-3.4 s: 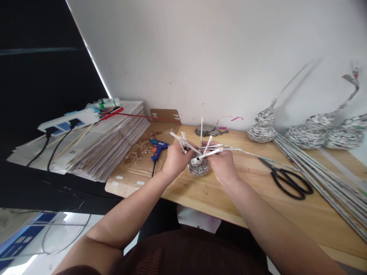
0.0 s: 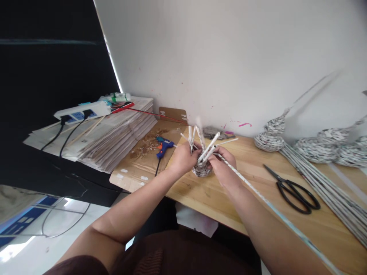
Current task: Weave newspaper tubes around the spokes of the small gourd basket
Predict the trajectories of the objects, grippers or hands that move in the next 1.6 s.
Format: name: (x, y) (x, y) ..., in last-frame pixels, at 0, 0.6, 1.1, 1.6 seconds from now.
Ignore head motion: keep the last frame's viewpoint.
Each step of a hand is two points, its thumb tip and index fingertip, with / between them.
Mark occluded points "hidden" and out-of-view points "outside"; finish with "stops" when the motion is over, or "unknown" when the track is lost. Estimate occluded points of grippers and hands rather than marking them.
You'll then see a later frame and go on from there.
long newspaper weaving tube with teal patch: (270, 205) (290, 192) (279, 207) (267, 215)
right hand: (206, 152)/(206, 153) (213, 145)/(216, 151) (203, 152)/(202, 150) (204, 152)/(199, 150)

